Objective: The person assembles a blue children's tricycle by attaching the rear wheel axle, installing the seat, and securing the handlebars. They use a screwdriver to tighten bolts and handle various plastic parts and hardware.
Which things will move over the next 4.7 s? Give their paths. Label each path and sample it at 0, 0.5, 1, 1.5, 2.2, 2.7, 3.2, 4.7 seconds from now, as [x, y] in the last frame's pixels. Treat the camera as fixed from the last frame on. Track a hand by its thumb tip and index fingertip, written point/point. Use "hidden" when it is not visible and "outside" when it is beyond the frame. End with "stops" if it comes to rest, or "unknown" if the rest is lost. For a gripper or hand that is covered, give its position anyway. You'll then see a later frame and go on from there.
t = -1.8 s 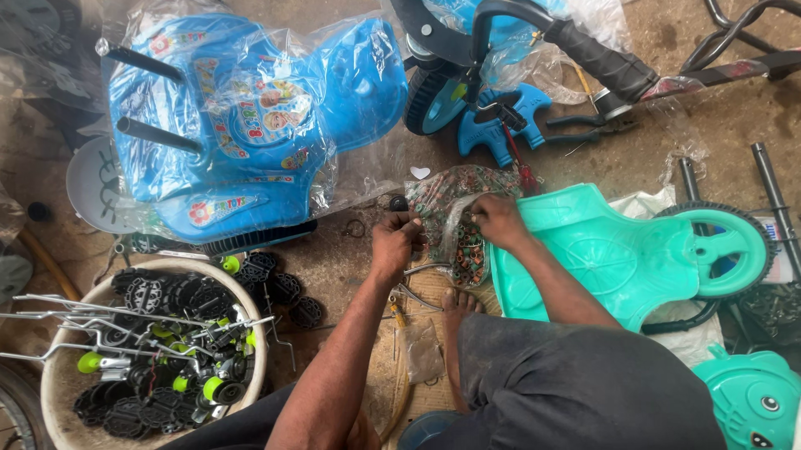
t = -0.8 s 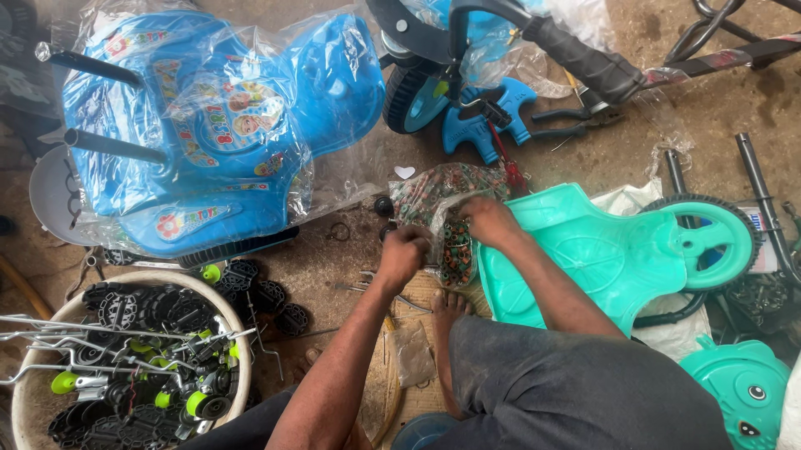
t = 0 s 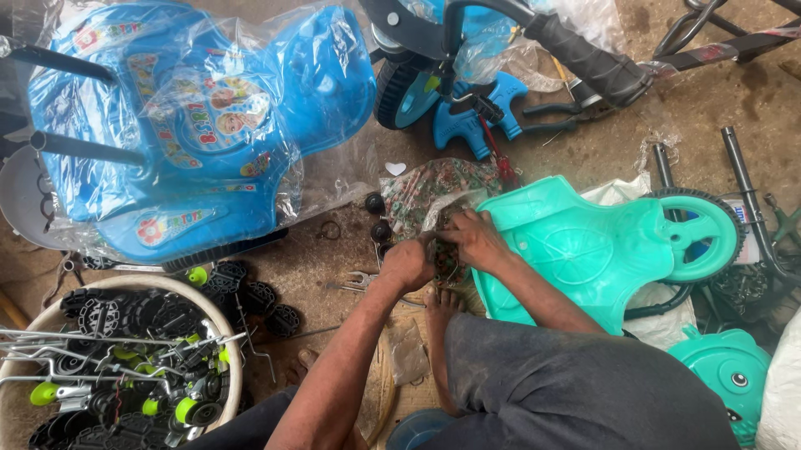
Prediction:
clear plastic bag of screws and nuts: [438, 219] [436, 219] [438, 218] [443, 219] [425, 240] stops
small metal bolt: hidden hidden hidden hidden [492, 184] [369, 260] hidden hidden
left hand: [426, 259]/[432, 233] [423, 251]/[424, 228] [422, 243]/[419, 225] [420, 239]/[418, 224] [425, 192]/[429, 176] [357, 262]/[364, 242] [369, 197]/[364, 184] [353, 183]/[350, 180]
right hand: [461, 239]/[439, 232] [462, 208]/[456, 202] [455, 214]/[456, 205] [458, 216]/[456, 208] [501, 179]/[492, 172] [374, 275]/[358, 252] [388, 146]/[386, 141] [360, 143]/[359, 137]

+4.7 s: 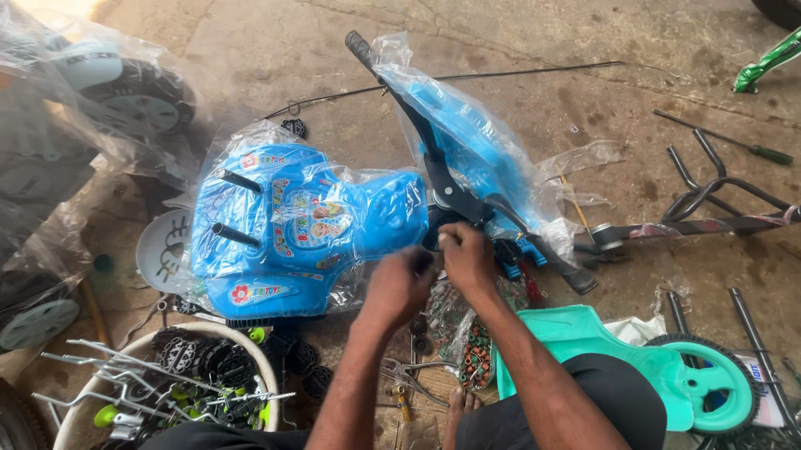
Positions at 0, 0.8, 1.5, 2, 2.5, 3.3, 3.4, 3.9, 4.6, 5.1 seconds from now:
small metal bolt: hidden hidden [416, 246] hidden hidden [407, 192] [407, 192] hidden hidden hidden
left hand: [434, 267]/[430, 263] [422, 219]/[415, 202] [418, 251]/[421, 236] [409, 230]/[410, 224] [401, 197]/[404, 192] [394, 193]/[400, 184] [392, 193]/[399, 185] [402, 195]/[402, 191] stops
right hand: [439, 237]/[438, 232] [437, 214]/[435, 212] [423, 234]/[420, 236] [426, 232]/[418, 240] [399, 222]/[399, 216] [393, 218]/[394, 214] [392, 217]/[393, 214] [392, 219]/[398, 210] [394, 228]/[398, 216] [393, 232]/[394, 220]

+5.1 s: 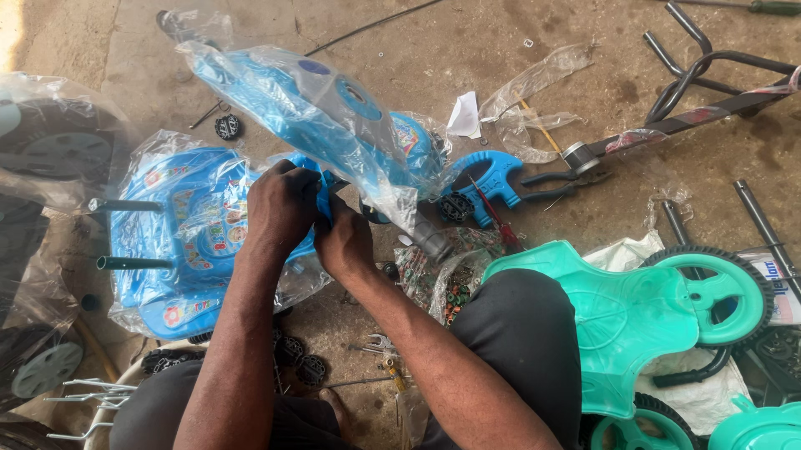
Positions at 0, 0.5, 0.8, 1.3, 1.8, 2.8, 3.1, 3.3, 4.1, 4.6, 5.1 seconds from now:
left hand: [315, 183]/[315, 179] [315, 183]/[320, 177] [310, 181]/[309, 178] [305, 171]/[304, 172] [313, 178]/[313, 179] [318, 178]/[313, 179] [317, 188]/[312, 180] [323, 181]/[322, 178] [321, 184]/[319, 185] stops
right hand: [321, 219]/[321, 206] [322, 216]/[327, 193] [324, 214]/[323, 203] [326, 213]/[323, 201] [330, 209]/[327, 197] [330, 209]/[329, 192] [330, 212]/[329, 198] [337, 210]/[331, 201] [330, 212]/[328, 202] stops

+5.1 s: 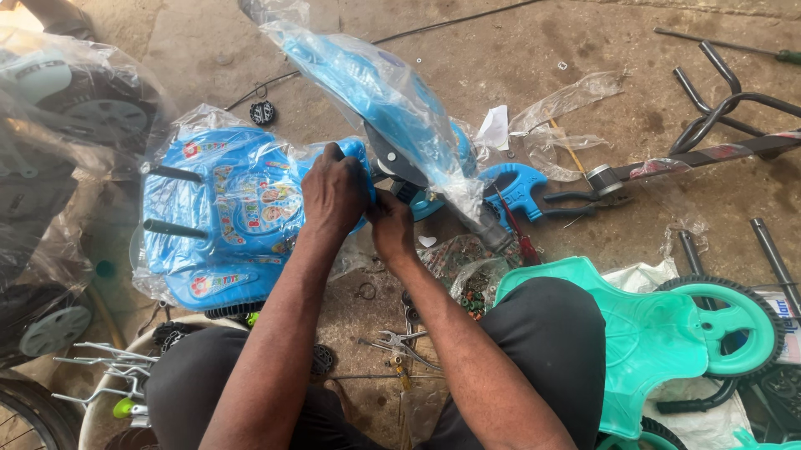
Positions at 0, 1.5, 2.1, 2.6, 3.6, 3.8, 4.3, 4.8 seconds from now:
left hand: [358, 173]/[354, 176] [378, 212]/[373, 196] [382, 204]/[374, 177] stops
right hand: [367, 204]/[361, 194] [401, 192]/[396, 190] [402, 180]/[388, 177] [401, 180]/[389, 177] [411, 186]/[401, 182] [408, 183]/[396, 180] [409, 186]/[398, 184] [402, 183]/[392, 180]

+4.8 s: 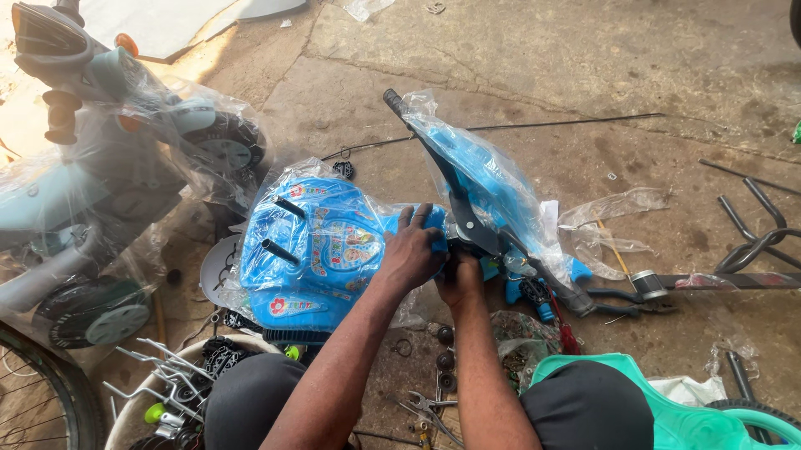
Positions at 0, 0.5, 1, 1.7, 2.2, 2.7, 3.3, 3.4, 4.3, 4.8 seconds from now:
red-handled screwdriver: [564, 330] [564, 330] [564, 330] [559, 320] [572, 332] [389, 311] [390, 241] [390, 237] [391, 225] [394, 216]
left hand: [443, 257]/[440, 240] [441, 258]/[438, 235] [444, 252]/[443, 229] [416, 210]/[404, 191] [491, 322]/[478, 312] [387, 275]/[374, 262] [378, 231]/[365, 221] [378, 228]/[365, 218] [378, 228]/[366, 217] [386, 211]/[364, 205]
right hand: [457, 246]/[448, 241] [454, 248]/[445, 242] [453, 238]/[439, 235] [555, 324]/[568, 315] [573, 316]/[577, 317] [468, 286]/[461, 284] [457, 245]/[450, 236] [457, 244]/[451, 235] [450, 237]/[437, 234] [452, 240]/[440, 235]

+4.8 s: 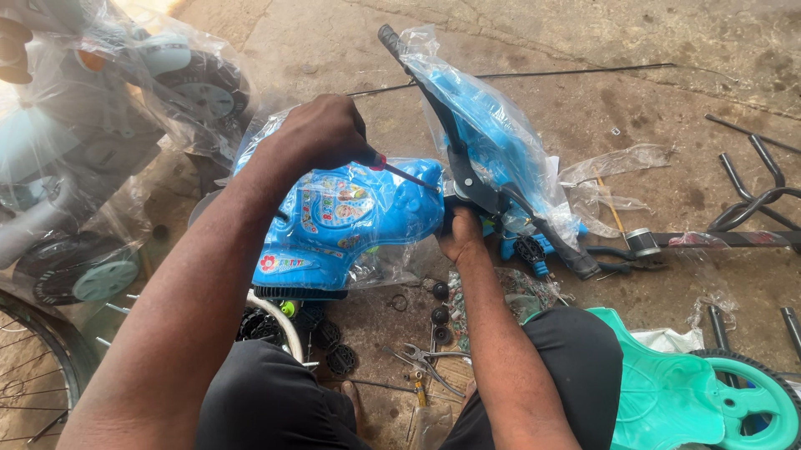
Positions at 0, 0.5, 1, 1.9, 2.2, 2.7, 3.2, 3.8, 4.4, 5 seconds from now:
red-handled screwdriver: [388, 167] [390, 167] [393, 167] [391, 166] [385, 177] [379, 176] [378, 172] [398, 178] [404, 174] [427, 180]
left hand: [380, 164]/[356, 158] [383, 167]/[357, 168] [377, 169]/[356, 171] [376, 178]/[366, 173] [375, 180]/[366, 183] [363, 183]/[367, 180] [366, 178]/[366, 173] [389, 162]/[383, 151] [388, 160]/[372, 171] [406, 213]/[394, 205]

